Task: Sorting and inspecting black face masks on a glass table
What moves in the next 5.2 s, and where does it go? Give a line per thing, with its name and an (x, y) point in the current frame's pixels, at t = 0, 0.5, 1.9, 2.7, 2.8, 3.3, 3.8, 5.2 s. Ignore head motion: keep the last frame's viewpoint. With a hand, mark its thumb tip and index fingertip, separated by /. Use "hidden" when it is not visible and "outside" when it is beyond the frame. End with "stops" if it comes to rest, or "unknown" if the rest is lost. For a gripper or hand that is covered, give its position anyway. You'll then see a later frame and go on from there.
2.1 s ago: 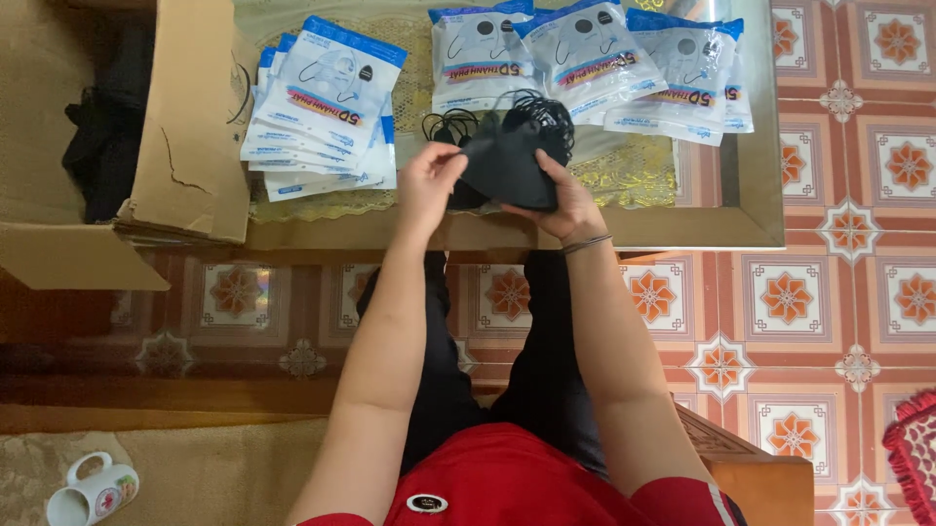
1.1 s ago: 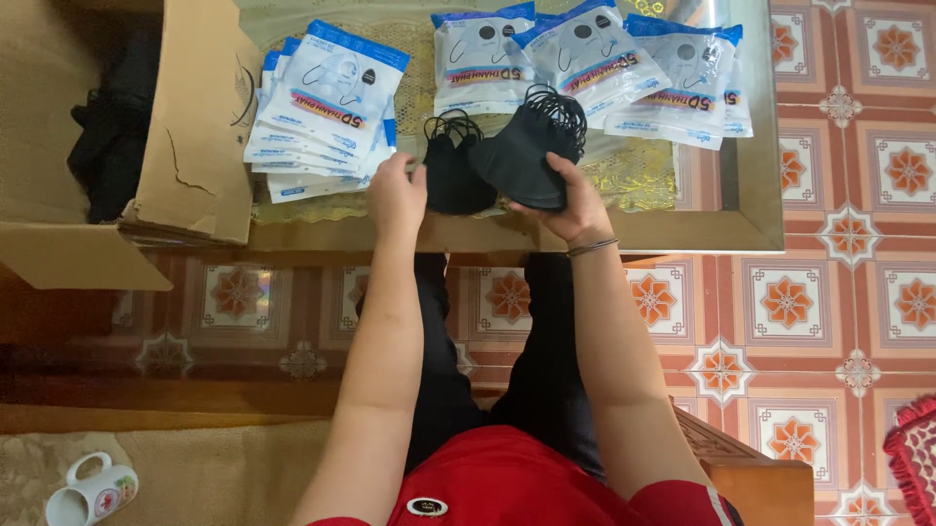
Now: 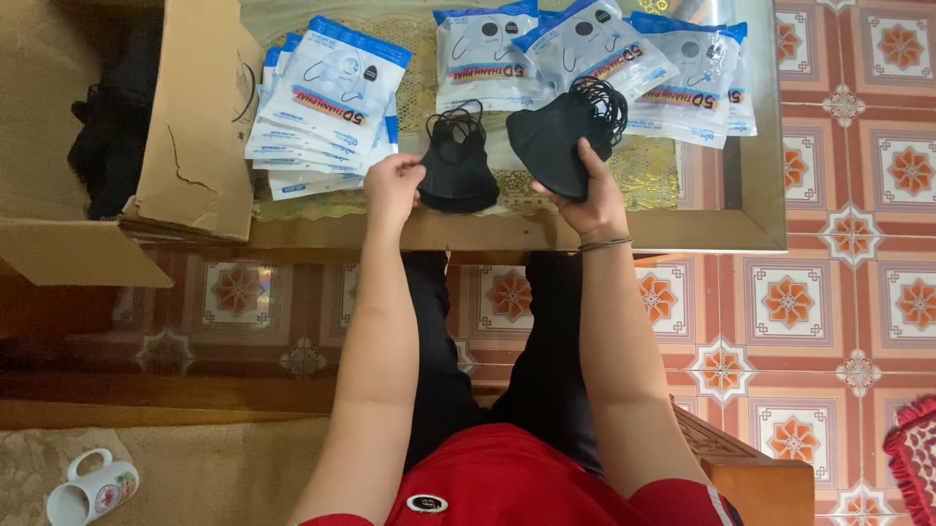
stack of black face masks: (562, 140) (524, 156) (703, 121) (702, 102) (703, 104) (686, 106) (691, 101) (516, 151)
filled blue and white mask packet: (487, 57) (487, 57) (490, 47) (478, 36) (478, 36) (484, 30) (503, 23) (496, 33)
filled blue and white mask packet: (597, 56) (597, 56) (601, 42) (599, 26) stops
left hand: (422, 170)/(420, 162) (430, 173)/(420, 160) (529, 108)/(581, 78) (543, 94)/(592, 56) (556, 108)/(592, 55) (471, 89)/(469, 26) (561, 123)/(578, 21) (460, 155)/(437, 129)
right hand: (583, 135)/(565, 146) (539, 149)/(530, 156) (726, 126)/(689, 119) (719, 113)/(705, 103) (719, 114)/(705, 103) (703, 115)/(685, 104) (708, 111)/(691, 100) (533, 146)/(520, 149)

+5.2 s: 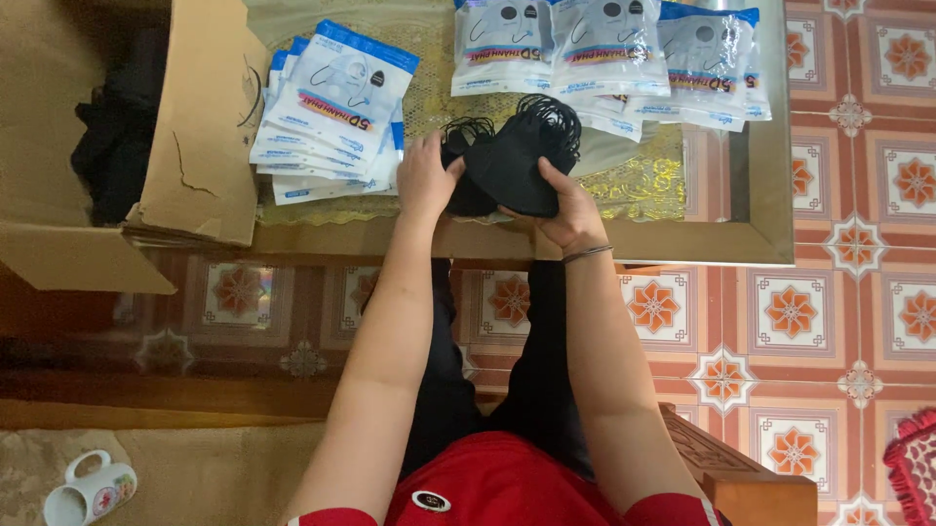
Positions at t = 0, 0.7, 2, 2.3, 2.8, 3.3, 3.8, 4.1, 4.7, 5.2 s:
stack of black face masks: (522, 161) (517, 160) (567, 143) (542, 149) (542, 149) (523, 157) (530, 157) (567, 143) (538, 151) (526, 155)
black face mask: hidden hidden hidden hidden hidden hidden (515, 166) (477, 152) (471, 168) (471, 168)
left hand: (465, 162)/(442, 136) (428, 128)/(428, 117) (436, 178)/(436, 173) (438, 184)/(430, 178) (463, 159)/(466, 145) (449, 134)/(456, 132) (474, 168)/(474, 157) (436, 160)/(434, 152) (441, 179)/(432, 167) (483, 166)/(468, 142)
right hand: (539, 156)/(525, 158) (529, 155)/(523, 155) (586, 140)/(576, 151) (574, 143)/(563, 152) (570, 146)/(557, 154) (540, 156)/(533, 155) (547, 149)/(542, 153) (589, 138)/(574, 148) (563, 144)/(555, 152) (543, 153)/(538, 156)

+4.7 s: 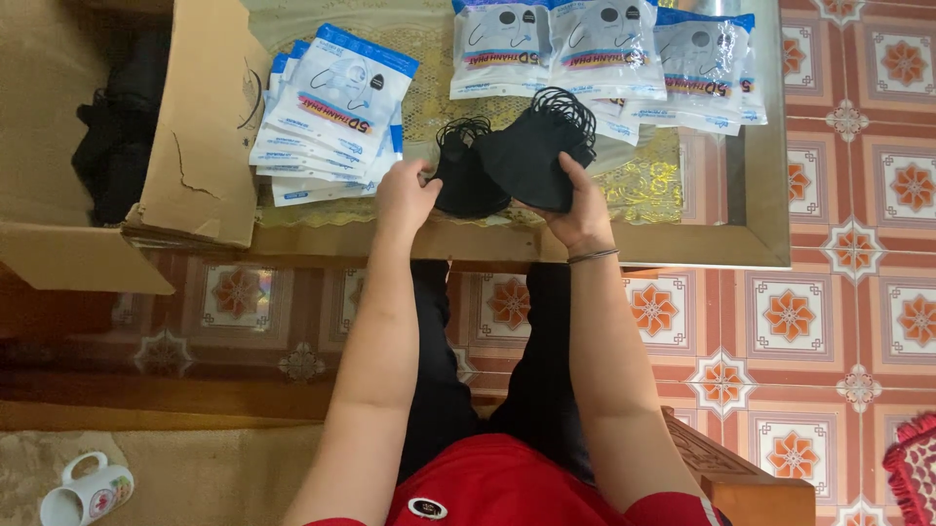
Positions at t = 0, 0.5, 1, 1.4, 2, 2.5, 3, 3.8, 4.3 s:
stack of black face masks: (537, 155) (524, 159) (525, 158) (543, 154) (571, 143) (541, 149) (527, 155) (517, 155) (520, 156)
black face mask: hidden (514, 167) (512, 169) (499, 164) (470, 178) (469, 180) (469, 180) (469, 180) hidden
left hand: (440, 183)/(431, 171) (481, 169)/(466, 146) (479, 174)/(474, 148) (462, 166)/(460, 157) (432, 185)/(432, 177) (457, 183)/(450, 178) (448, 154)/(446, 143) (452, 139)/(451, 132) (474, 162)/(467, 145)
right hand: (561, 148)/(553, 156) (542, 157)/(536, 160) (538, 156)/(532, 157) (548, 156)/(544, 156) (585, 147)/(581, 154) (559, 150)/(552, 156) (541, 154)/(534, 164) (532, 156)/(533, 155) (528, 154)/(527, 152)

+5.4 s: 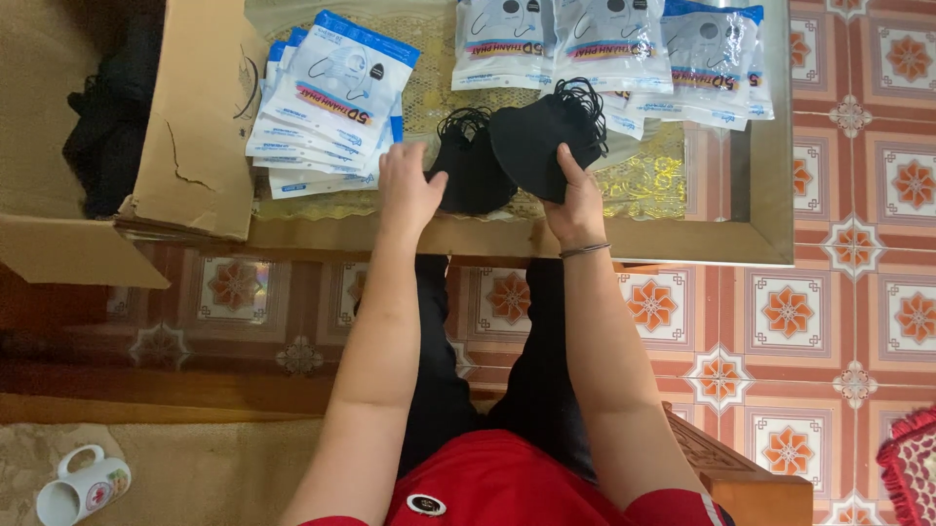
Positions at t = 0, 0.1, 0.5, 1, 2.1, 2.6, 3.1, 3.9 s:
stack of black face masks: (544, 143) (543, 144) (527, 146) (534, 145) (530, 150) (568, 141) (540, 147) (528, 151)
black face mask: hidden hidden hidden hidden (508, 161) (481, 159) (467, 176) (467, 176)
left hand: (443, 175)/(428, 148) (463, 192)/(443, 132) (481, 218)/(446, 140) (487, 216)/(443, 143) (481, 159)/(462, 136) (440, 163)/(441, 154) (431, 177)/(418, 167) (442, 156)/(462, 145)
right hand: (562, 142)/(559, 141) (560, 140)/(556, 137) (541, 143)/(541, 141) (552, 143)/(550, 141) (536, 147)/(534, 143) (587, 138)/(575, 142) (559, 142)/(553, 144) (550, 150)/(544, 150)

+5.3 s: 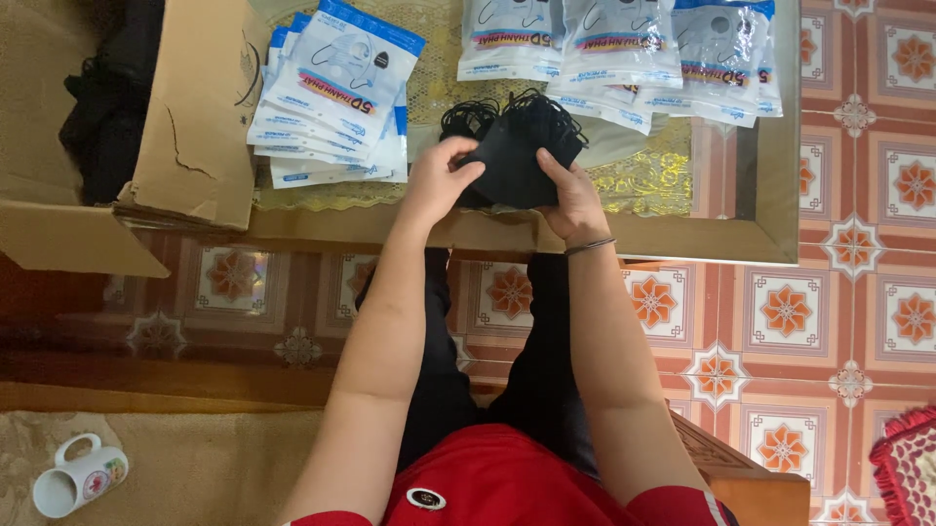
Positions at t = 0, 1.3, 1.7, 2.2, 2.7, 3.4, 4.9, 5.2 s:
stack of black face masks: (526, 150) (531, 148) (530, 150) (533, 150) (537, 150) (564, 133) (523, 145) (532, 147)
black face mask: (507, 161) (468, 168) hidden hidden hidden hidden hidden hidden
black face mask: hidden hidden (514, 158) (515, 160) (503, 152) (471, 163) hidden hidden
left hand: (487, 164)/(479, 147) (447, 141)/(441, 126) (481, 155)/(470, 138) (487, 161)/(477, 150) (467, 145)/(462, 143) (431, 163)/(429, 161) (480, 152)/(468, 123) (472, 156)/(470, 146)
right hand: (537, 148)/(533, 142) (543, 147)/(547, 136) (532, 151)/(538, 137) (536, 149)/(539, 141) (541, 146)/(541, 141) (578, 138)/(588, 136) (528, 144)/(534, 137) (540, 143)/(541, 144)

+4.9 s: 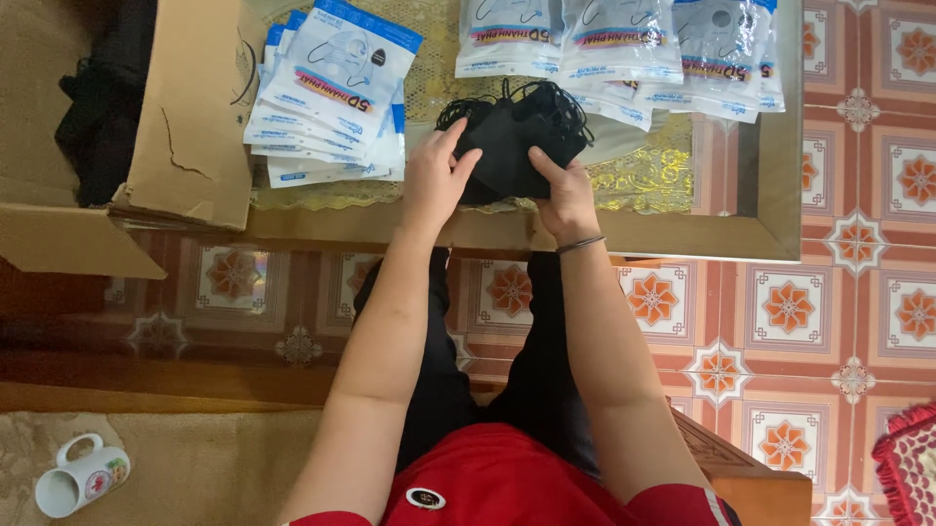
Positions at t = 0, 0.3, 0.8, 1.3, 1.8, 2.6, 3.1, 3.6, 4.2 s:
stack of black face masks: (522, 143) (531, 145) (566, 134) (545, 140) (524, 148) (527, 145) (532, 142) (573, 124) (533, 138)
black face mask: (509, 152) (505, 157) (473, 160) (471, 157) (471, 157) hidden hidden hidden hidden
black face mask: hidden hidden hidden hidden hidden (517, 154) (499, 155) (473, 157) (465, 160)
left hand: (479, 150)/(466, 120) (471, 155)/(468, 144) (431, 163)/(429, 151) (466, 180)/(432, 116) (476, 206)/(440, 114) (486, 161)/(477, 116) (471, 150)/(462, 145) (436, 158)/(434, 150) (431, 141)/(423, 134)
right hand: (527, 141)/(533, 135) (539, 141)/(540, 142) (582, 130)/(579, 133) (563, 135)/(556, 137) (534, 145)/(531, 141) (537, 144)/(531, 136) (542, 146)/(537, 142) (592, 132)/(592, 135) (553, 147)/(555, 142)

